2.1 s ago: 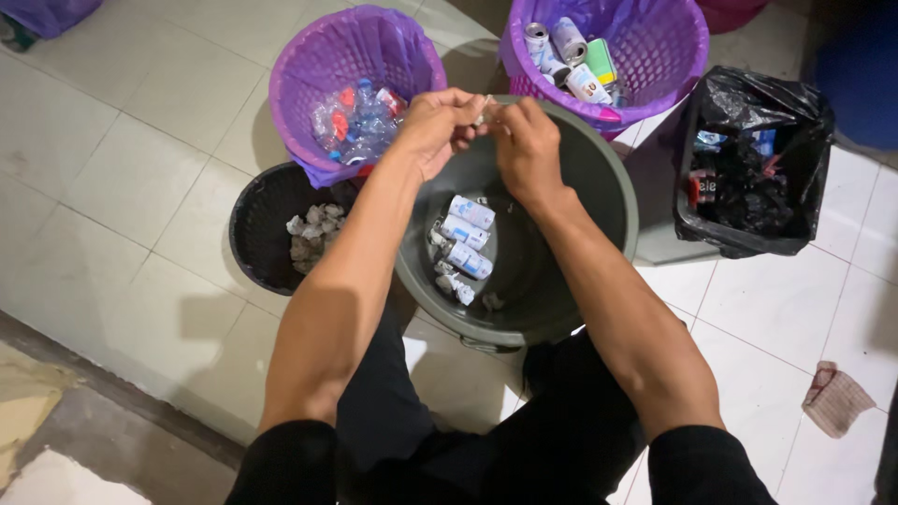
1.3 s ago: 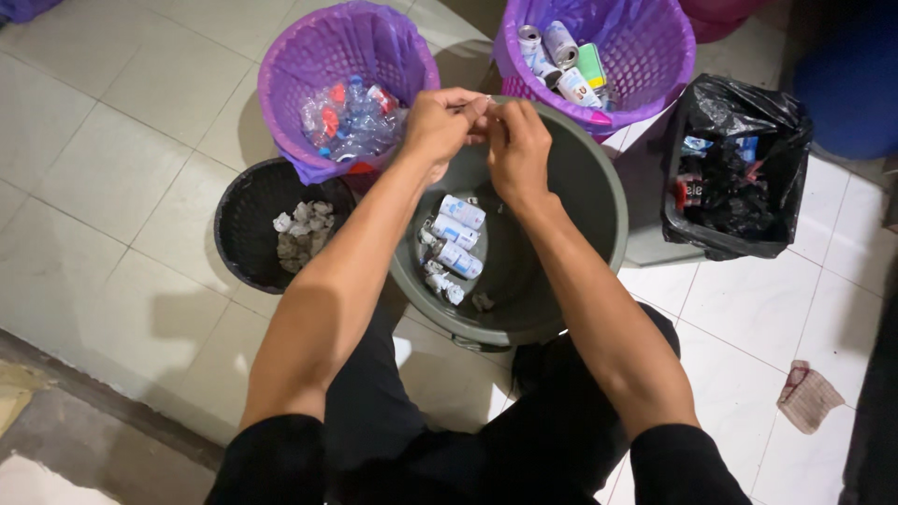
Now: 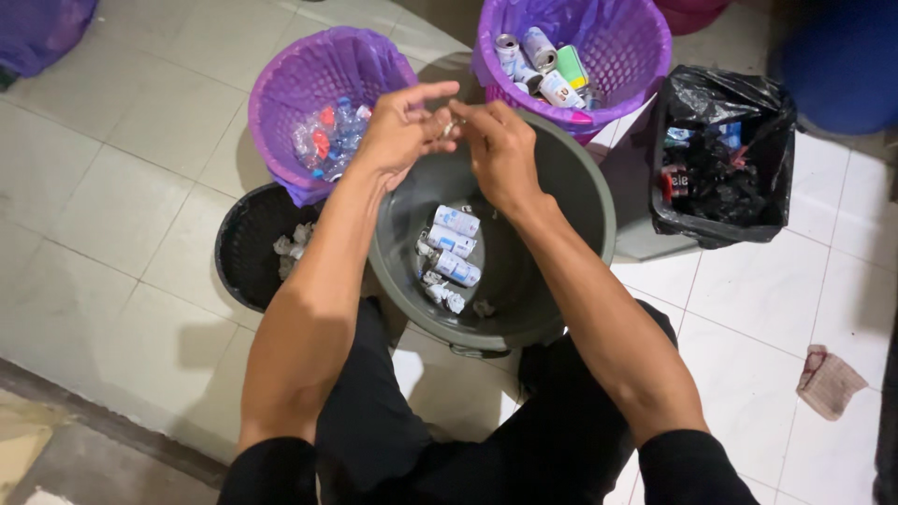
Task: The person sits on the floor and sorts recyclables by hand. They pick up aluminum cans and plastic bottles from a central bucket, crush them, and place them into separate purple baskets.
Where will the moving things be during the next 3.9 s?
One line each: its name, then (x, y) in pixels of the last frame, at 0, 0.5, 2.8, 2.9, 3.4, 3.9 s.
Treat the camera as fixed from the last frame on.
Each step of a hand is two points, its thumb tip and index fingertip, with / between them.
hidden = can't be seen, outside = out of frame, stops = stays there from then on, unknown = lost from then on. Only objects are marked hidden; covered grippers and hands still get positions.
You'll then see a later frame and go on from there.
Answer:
left hand: (447, 114)/(453, 96) (448, 110)/(456, 115) (379, 158)/(377, 162) (390, 160)/(386, 161) (391, 173)/(382, 163) (392, 153)/(387, 141)
right hand: (468, 127)/(457, 105) (464, 122)/(463, 113) (473, 257)/(470, 255) (474, 266)/(471, 264) (437, 299)/(435, 286) (454, 278)/(450, 270)

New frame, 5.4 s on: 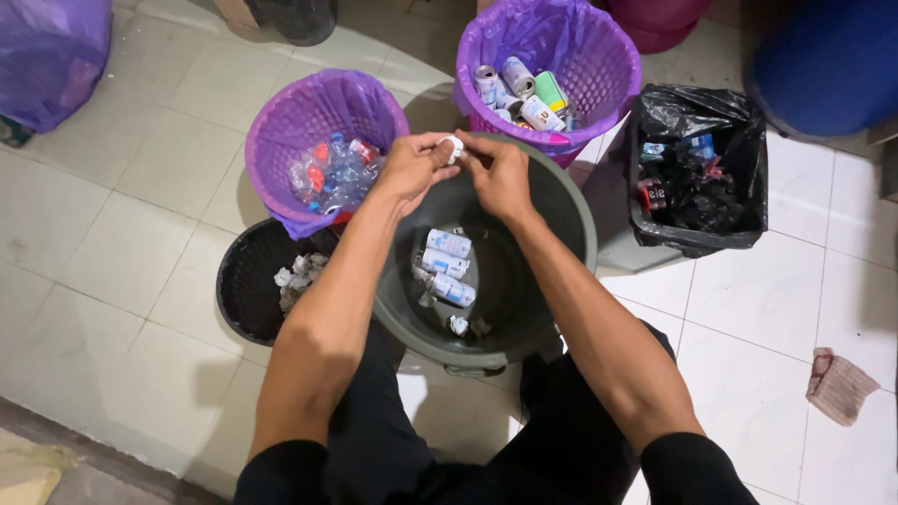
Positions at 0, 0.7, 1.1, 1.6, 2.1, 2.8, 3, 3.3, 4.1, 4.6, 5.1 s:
white crumpled paper ball: (453, 149) (468, 142) (458, 140) (461, 143) (463, 146) (466, 143) (466, 147) (460, 145) (458, 140) (456, 151) (435, 152)
left hand: (451, 140)/(461, 138) (466, 140)/(472, 137) (461, 139)/(463, 135) (461, 134)/(467, 131) (461, 138)/(468, 135) (451, 144)/(465, 142) (459, 150)/(460, 151) (453, 146)/(453, 144) (448, 134)/(464, 135) (452, 138)/(461, 142) (434, 149)/(439, 144)
right hand: (458, 153)/(460, 132) (481, 137)/(474, 135) (466, 140)/(462, 129) (471, 137)/(468, 146) (460, 148)/(464, 138) (466, 144)/(465, 138) (463, 148)/(464, 148) (460, 152)/(462, 134) (466, 141)/(467, 130) (467, 143)/(467, 141) (456, 162)/(453, 159)

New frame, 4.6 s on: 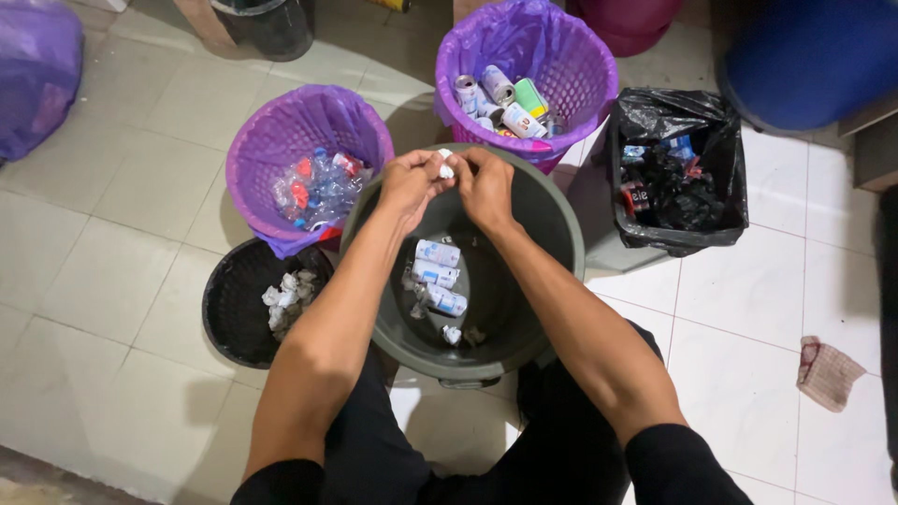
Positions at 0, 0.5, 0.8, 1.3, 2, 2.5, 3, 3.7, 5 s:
white crumpled paper ball: (445, 166) (423, 167) (379, 173) (276, 223) (259, 325) hidden hidden hidden hidden
white and blue aluminum can: (446, 302) (446, 302) (446, 302) (446, 302) (446, 302) (446, 302) (446, 302) (435, 296) (424, 172)
left hand: (440, 153)/(449, 156) (423, 164)/(428, 158) (380, 170)/(380, 166) (284, 226)/(271, 212) (221, 250)/(193, 247) (353, 209)/(339, 206) (406, 235)/(396, 226) (403, 229)/(395, 219) (407, 161)/(392, 135)
right hand: (456, 157)/(455, 155) (445, 177)/(443, 174) (448, 230)/(449, 222) (455, 246)/(458, 236) (452, 248)/(451, 239) (454, 277)/(456, 268) (454, 297)/(454, 287) (458, 330)/(437, 315) (442, 215)/(435, 182)

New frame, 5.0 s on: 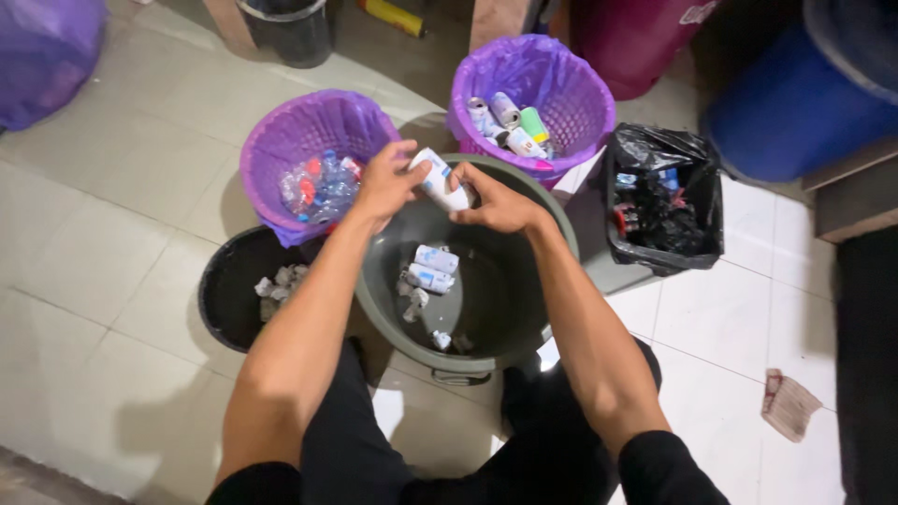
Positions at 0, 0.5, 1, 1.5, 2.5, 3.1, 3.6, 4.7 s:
white and blue aluminum can: (441, 181) (452, 161) (453, 162) (455, 165) (446, 173) (445, 150) (450, 158) (525, 159)
left hand: (429, 169)/(415, 144) (451, 148)/(441, 126) (458, 153)/(436, 119) (460, 173)/(452, 135) (423, 168)/(440, 172) (439, 171)/(433, 150) (425, 168)/(428, 160) (418, 203)/(413, 196)
right hand: (456, 220)/(453, 189) (460, 200)/(476, 179) (455, 189)/(457, 159) (453, 194)/(456, 157) (447, 200)/(448, 163) (454, 176)/(454, 155) (460, 177)/(454, 165) (459, 238)/(462, 244)

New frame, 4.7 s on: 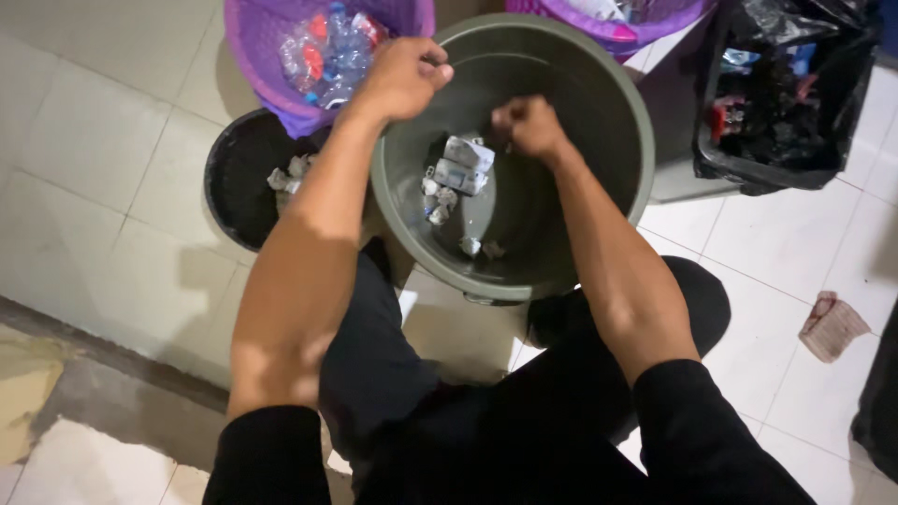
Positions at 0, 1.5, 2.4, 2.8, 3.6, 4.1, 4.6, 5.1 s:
small beige crumpled paper wad: (492, 250) hidden hidden (500, 38) (538, 26) (534, 23) (540, 22) (510, 21)
left hand: (447, 71)/(441, 58) (457, 104)/(451, 79) (459, 89)/(455, 65) (471, 41)/(465, 18) (506, 12)/(509, 4) outside (514, 14)/(519, 1) (491, 15)/outside
right hand: (498, 117)/(501, 124) (500, 250)/(508, 249) (491, 182)/(492, 184) (513, 38)/(500, 18) (508, 33)/(509, 14) (513, 42)/outside (531, 12)/(529, 10) (515, 46)/(510, 14)

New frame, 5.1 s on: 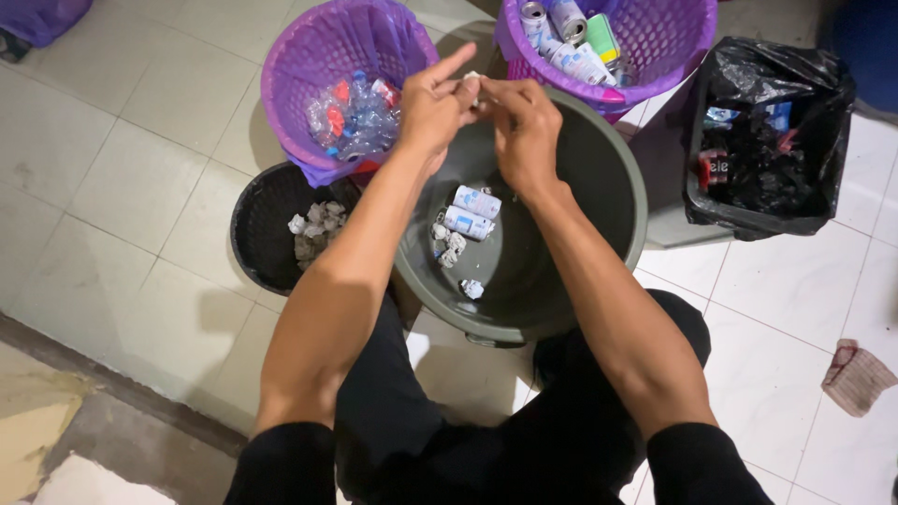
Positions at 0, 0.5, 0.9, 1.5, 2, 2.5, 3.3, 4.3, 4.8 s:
small beige crumpled paper wad: (471, 84) (479, 87) (473, 86) (475, 107) (495, 95) (508, 86) (484, 85) (478, 105) (481, 94)
left hand: (475, 81)/(478, 59) (476, 68)/(485, 69) (464, 65)/(469, 54) (475, 73)/(478, 86) (488, 88)/(497, 62) (499, 97)/(504, 62) (486, 68)/(493, 78) (472, 101)/(482, 106) (480, 85)/(488, 98)
right hand: (494, 104)/(487, 79) (499, 92)/(492, 76) (483, 92)/(480, 68) (484, 97)/(484, 89) (503, 94)/(503, 88) (514, 87)/(511, 84) (493, 80)/(491, 57) (487, 113)/(486, 90) (493, 107)/(493, 93)

